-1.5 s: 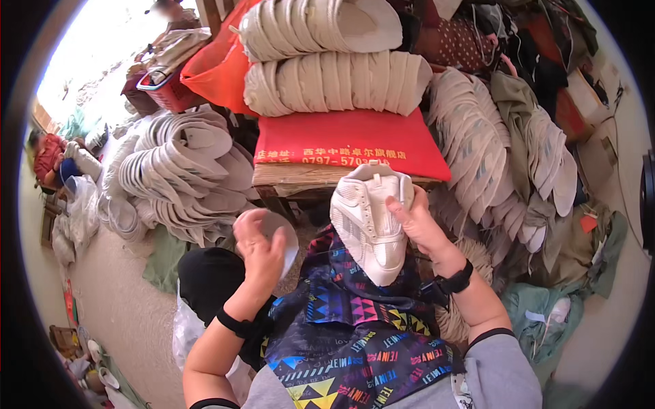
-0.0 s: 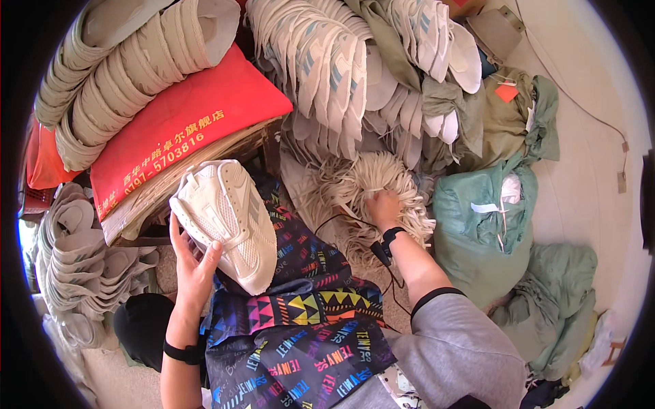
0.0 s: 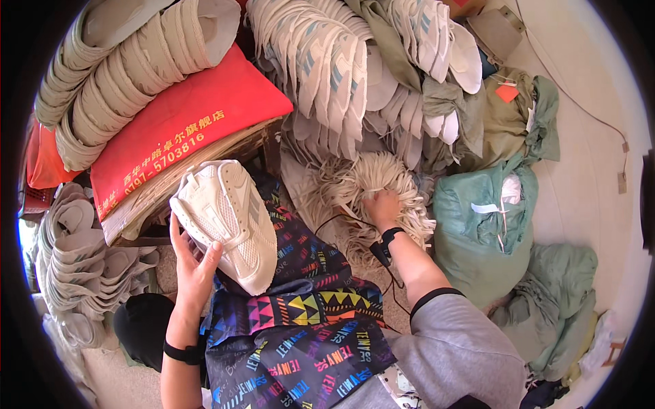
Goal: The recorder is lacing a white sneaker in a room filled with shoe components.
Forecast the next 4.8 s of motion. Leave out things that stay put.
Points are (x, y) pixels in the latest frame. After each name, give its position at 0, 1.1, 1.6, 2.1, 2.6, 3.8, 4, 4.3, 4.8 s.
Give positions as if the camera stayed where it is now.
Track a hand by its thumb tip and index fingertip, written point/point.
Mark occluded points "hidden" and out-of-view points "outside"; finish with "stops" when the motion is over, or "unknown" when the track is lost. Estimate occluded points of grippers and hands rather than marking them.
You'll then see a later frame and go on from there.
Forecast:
flat white shoelace: hidden hidden hidden (281, 287) (267, 291) (283, 315) (239, 294) (252, 256) (239, 243)
left hand: (214, 242)/(176, 208) (208, 252)/(181, 216) (220, 277)/(204, 229) (267, 287)/(278, 269) (189, 310)/(215, 321) (224, 345)/(244, 347) (231, 299)/(245, 309) (213, 293)/(223, 302) (235, 282)/(248, 283)
right hand: (367, 199)/(376, 199) (368, 197)/(375, 201) (335, 204)/(336, 209) (277, 246)/(271, 249) (326, 219)/(337, 228) (306, 225)/(296, 214) (253, 303)/(240, 306) (295, 233)/(293, 233) (272, 190)/(254, 162)

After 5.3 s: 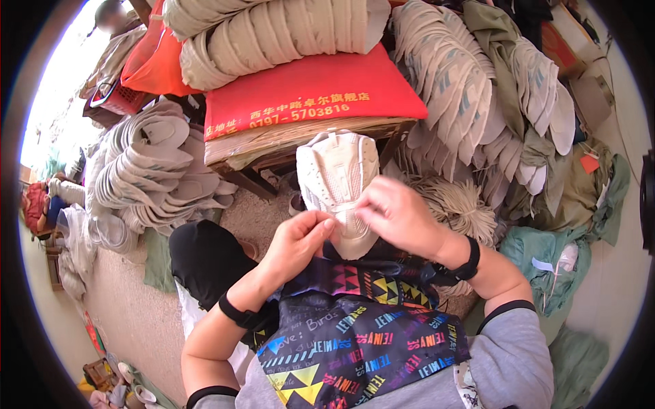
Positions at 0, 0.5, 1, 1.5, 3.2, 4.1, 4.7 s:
flat white shoelace: (344, 209) (342, 207) (345, 204) (343, 194) (329, 197) (337, 197) (343, 200)
left hand: (332, 225)/(340, 230) (329, 219)/(336, 197) (330, 218)/(333, 194) (336, 202)/(336, 187) (103, 235)/(104, 228) (106, 213)/(108, 202) (92, 252)/(87, 244)
right hand: (363, 213)/(366, 209) (364, 200)/(371, 195) (362, 197)/(368, 190) (348, 200)/(356, 195) (512, 194)/(503, 187) (549, 235)/(538, 242) (600, 223)/(601, 215)

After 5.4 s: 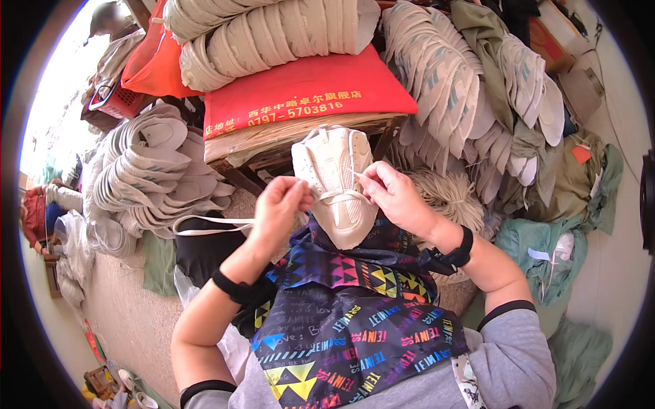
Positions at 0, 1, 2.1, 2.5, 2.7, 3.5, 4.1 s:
flat white shoelace: (338, 194) (343, 197) (338, 197) (333, 197) (335, 199) (359, 190) (355, 196)
left hand: (300, 183)/(306, 185) (327, 199)/(330, 211) (324, 210)/(320, 197) (319, 202)/(315, 193) (321, 202)/(316, 196) (351, 186)/(350, 176) (356, 188)/(355, 181)
right hand: (367, 180)/(367, 181) (362, 192)/(376, 197) (365, 198)/(364, 185) (357, 188)/(353, 167) (365, 194)/(359, 174) (370, 200)/(369, 179) (367, 199)/(372, 184)

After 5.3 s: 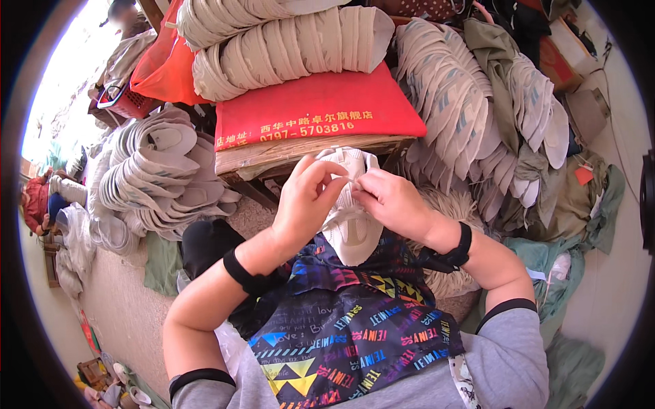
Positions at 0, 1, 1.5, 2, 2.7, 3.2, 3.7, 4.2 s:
white sneaker upper: (349, 204) (338, 203) (332, 206) (332, 206) (333, 204) (339, 202) stops
flat white shoelace: (348, 199) (327, 189) (327, 181) (351, 125) (289, 164) (317, 155) (315, 147) (258, 162)
left hand: (343, 185)/(340, 175) (323, 187)/(308, 163) (324, 192)/(325, 171) (344, 215)/(361, 214) (167, 75)/(190, 83) (239, 22)/(277, 33) (230, 6)/(258, 4) (149, 63)/(166, 53)
right hand: (358, 194)/(361, 190) (331, 185)/(319, 181) (312, 153)/(304, 149) unknown

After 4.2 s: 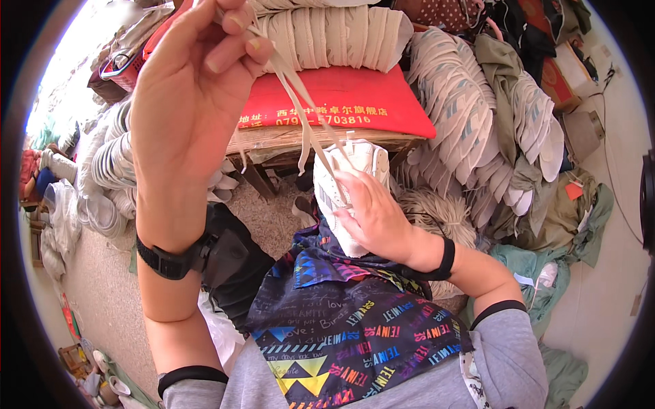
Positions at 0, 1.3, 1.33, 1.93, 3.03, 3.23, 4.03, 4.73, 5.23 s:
flat white shoelace: (312, 133) (359, 196) (357, 197) (351, 199) (354, 200) (354, 201) (353, 204) (349, 198) (337, 196)
left hand: (210, 5)/outside (82, 196)/(81, 196) (79, 197)/(78, 197) (298, 184)/(310, 174) (333, 202)/(334, 189) (337, 198)/(339, 182) (338, 200)/(330, 197) (326, 163)/(332, 164) (324, 169)/(320, 154)
right hand: (343, 207)/(340, 176) (570, 192)/(568, 189) (561, 186)/(558, 183) (383, 194)/(384, 198) (376, 194)/(372, 186) (377, 188)/(368, 175) (364, 198)/(369, 196) (357, 172)/(356, 175) (340, 176)/(336, 166)

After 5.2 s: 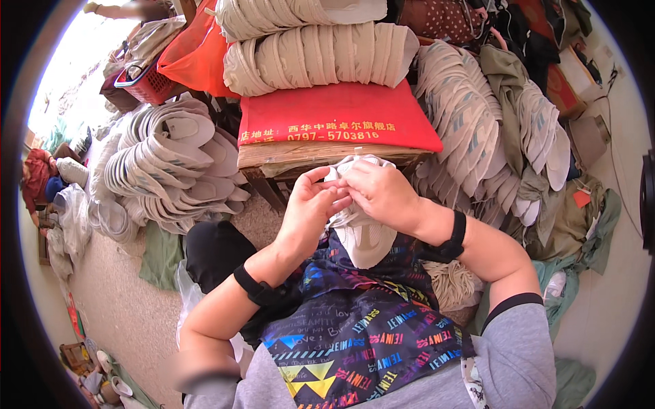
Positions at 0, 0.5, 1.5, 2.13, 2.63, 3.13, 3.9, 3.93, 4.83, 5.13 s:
flat white shoelace: (346, 210) (430, 170) (360, 197) (358, 205) (360, 207) (356, 203) (352, 173) (353, 175) (361, 211) (363, 207)
left hand: (333, 184)/(329, 169) (396, 241)/(416, 226) (329, 119)/(356, 150) (339, 224)/(329, 215) (347, 222)/(336, 217) (332, 209)/(329, 205) (297, 60)/(291, 128) (296, 63)/(296, 127) (136, 198)/(136, 193) (219, 162)/(228, 165)

